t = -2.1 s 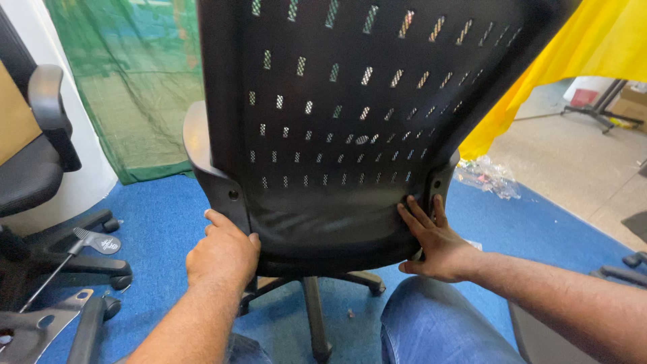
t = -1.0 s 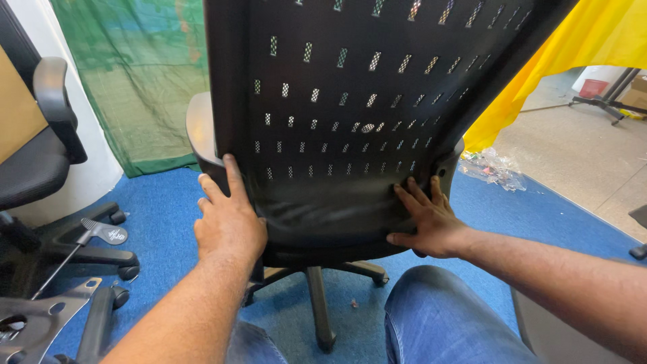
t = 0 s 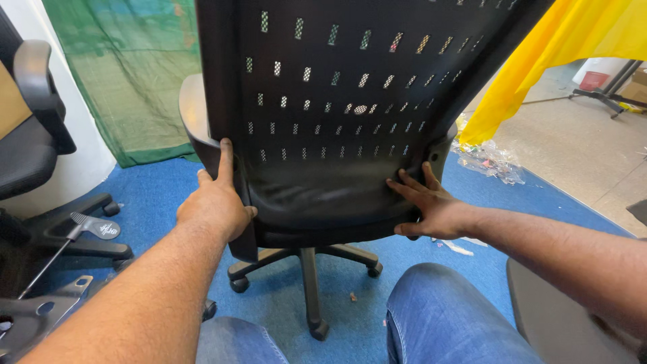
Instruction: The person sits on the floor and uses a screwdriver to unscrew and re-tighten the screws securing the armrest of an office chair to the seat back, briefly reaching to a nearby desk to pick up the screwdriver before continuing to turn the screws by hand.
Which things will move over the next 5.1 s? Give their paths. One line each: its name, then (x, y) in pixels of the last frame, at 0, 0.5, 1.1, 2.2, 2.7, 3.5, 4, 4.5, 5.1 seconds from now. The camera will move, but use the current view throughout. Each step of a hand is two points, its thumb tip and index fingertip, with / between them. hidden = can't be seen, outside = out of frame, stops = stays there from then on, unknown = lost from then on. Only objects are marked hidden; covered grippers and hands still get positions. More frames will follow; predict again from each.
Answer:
black office chair with perforated backrest: (340, 130) (341, 132) (342, 128) (351, 129) (353, 130) (344, 126) (348, 127) stops
left hand: (254, 212)/(221, 139) (258, 222)/(223, 147) (271, 238)/(241, 186) (285, 244)/(273, 189) (298, 229)/(284, 159) (311, 195)/(294, 120) (315, 203)/(298, 129) (314, 212)/(297, 136) (315, 181)/(300, 100)
right hand: (399, 234)/(392, 181) (397, 241)/(392, 184) (392, 239)/(395, 185) (394, 245)/(393, 190) (395, 232)/(396, 172) (382, 198)/(391, 136) (383, 211)/(393, 150) (382, 220)/(392, 159) (385, 182)/(409, 115)

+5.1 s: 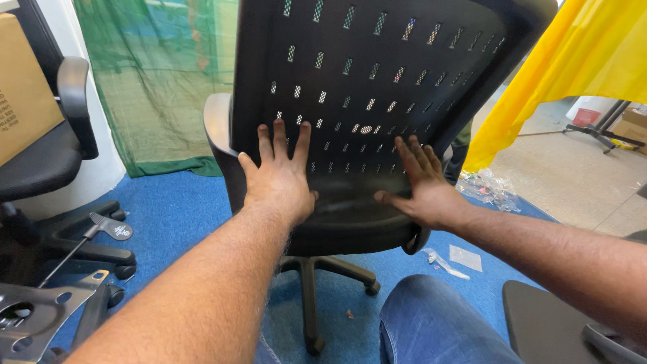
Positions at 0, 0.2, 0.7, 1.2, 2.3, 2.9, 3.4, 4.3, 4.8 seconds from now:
black office chair with perforated backrest: (348, 149) (347, 143) (346, 145) (345, 148) (347, 148) (345, 147) (346, 142) (502, 185) (502, 185)
left hand: (314, 196)/(303, 123) (313, 205)/(306, 135) (319, 203)/(315, 130) (312, 209)/(306, 171) (322, 219)/(321, 163) (337, 214)/(319, 146) (333, 183)/(321, 121) (274, 175)/(241, 98) (238, 128)/(219, 91)
right hand: (378, 199)/(400, 138) (376, 209)/(392, 150) (370, 207)/(389, 152) (383, 209)/(383, 169) (384, 210)/(386, 189) (370, 205)/(369, 179) (374, 199)/(375, 161) (272, 191)/(268, 141) (283, 176)/(286, 127)

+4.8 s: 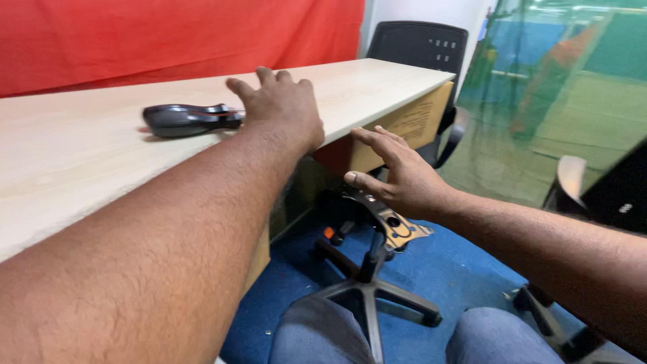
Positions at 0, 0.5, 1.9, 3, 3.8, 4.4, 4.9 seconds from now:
black office chair with perforated backrest: (612, 217) (612, 217) (612, 217) (612, 217) (430, 169) (431, 163) (435, 164)
black-handled screwdriver: (217, 118) (258, 130) (398, 230) (390, 247) (407, 236) stops
left hand: (309, 130)/(294, 94) (308, 138)/(272, 128) (357, 198)/(363, 209) (386, 220)/(386, 221) (333, 197)/(306, 204) (359, 200)/(313, 179) (365, 204)/(315, 182)
right hand: (348, 181)/(355, 132) (348, 187)/(351, 145) (396, 232)/(388, 239) (396, 257)/(385, 273) (408, 241)/(398, 252) (414, 249)/(414, 258) (410, 241)/(397, 251)

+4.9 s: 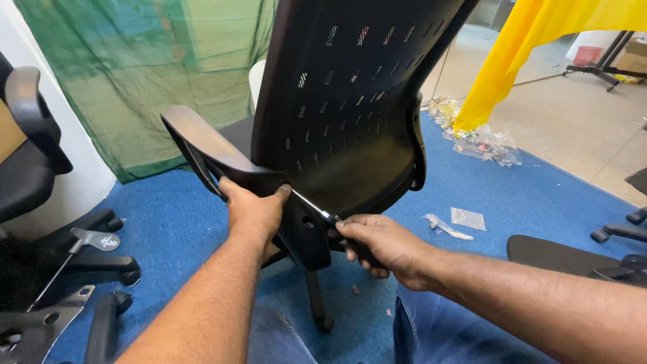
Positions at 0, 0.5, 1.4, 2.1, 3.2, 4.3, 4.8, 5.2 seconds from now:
black-handled screwdriver: (337, 222) (332, 224) (346, 217) (357, 219) (348, 222) (339, 227) (338, 225) (344, 224)
left hand: (288, 191)/(227, 175) (287, 190)/(221, 179) (301, 184)/(288, 186) (311, 179)/(251, 170) (303, 190)/(228, 176) (297, 184)/(238, 190) (298, 186)/(247, 193) (301, 184)/(249, 191)
right hand: (341, 225)/(331, 239) (344, 213)/(328, 236) (351, 214)/(330, 206) (360, 210)/(338, 203) (354, 215)/(330, 211) (341, 217)/(317, 212) (351, 216)/(329, 221) (350, 219)/(325, 217)

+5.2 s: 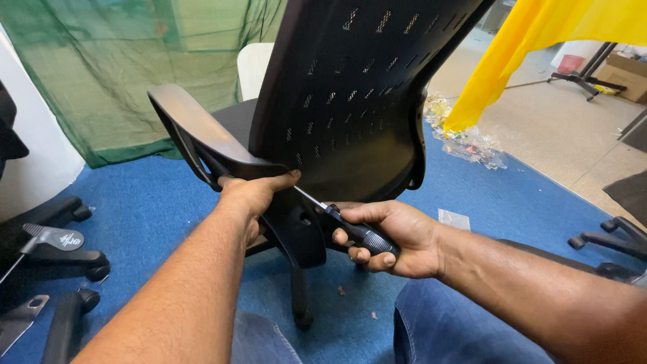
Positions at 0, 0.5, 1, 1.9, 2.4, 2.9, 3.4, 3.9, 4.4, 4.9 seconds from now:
black-handled screwdriver: (339, 216) (341, 213) (342, 214) (348, 209) (348, 204) (349, 195) (344, 199) (348, 196) (343, 202) (348, 196)
left hand: (296, 174)/(241, 180) (300, 173)/(241, 177) (298, 173)/(235, 181) (306, 171)/(234, 179) (304, 169)/(262, 176) (300, 168)/(243, 177) (301, 164)/(264, 174) (303, 162)/(247, 177) (302, 163)/(252, 175) (301, 161)/(247, 174)
right hand: (346, 212)/(319, 209) (349, 211)/(322, 206) (345, 212)/(323, 205) (351, 206)/(330, 201) (350, 194)/(337, 205) (361, 190)/(340, 193) (347, 200)/(332, 193) (355, 182)/(343, 197) (346, 185)/(326, 199) (365, 183)/(343, 192)

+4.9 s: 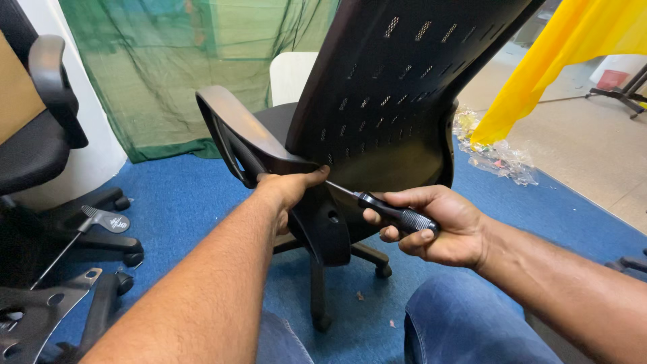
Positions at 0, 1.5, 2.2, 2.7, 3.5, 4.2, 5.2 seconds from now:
black office chair with perforated backrest: (345, 130) (349, 135) (345, 134) (342, 135) (339, 130) (334, 133) (331, 137)
black-handled screwdriver: (373, 203) (377, 205) (373, 193) (373, 199) (365, 211) (350, 210) (352, 214)
left hand: (327, 169)/(274, 179) (336, 169)/(274, 181) (330, 166)/(281, 183) (328, 171)/(268, 185) (325, 174)/(312, 187) (292, 188)/(284, 174) (313, 173)/(292, 187)
right hand: (390, 191)/(368, 200) (388, 197)/(362, 197) (406, 176)/(373, 188) (387, 196)/(369, 200) (371, 209)/(349, 207) (359, 205)/(332, 202) (359, 205)/(339, 209)

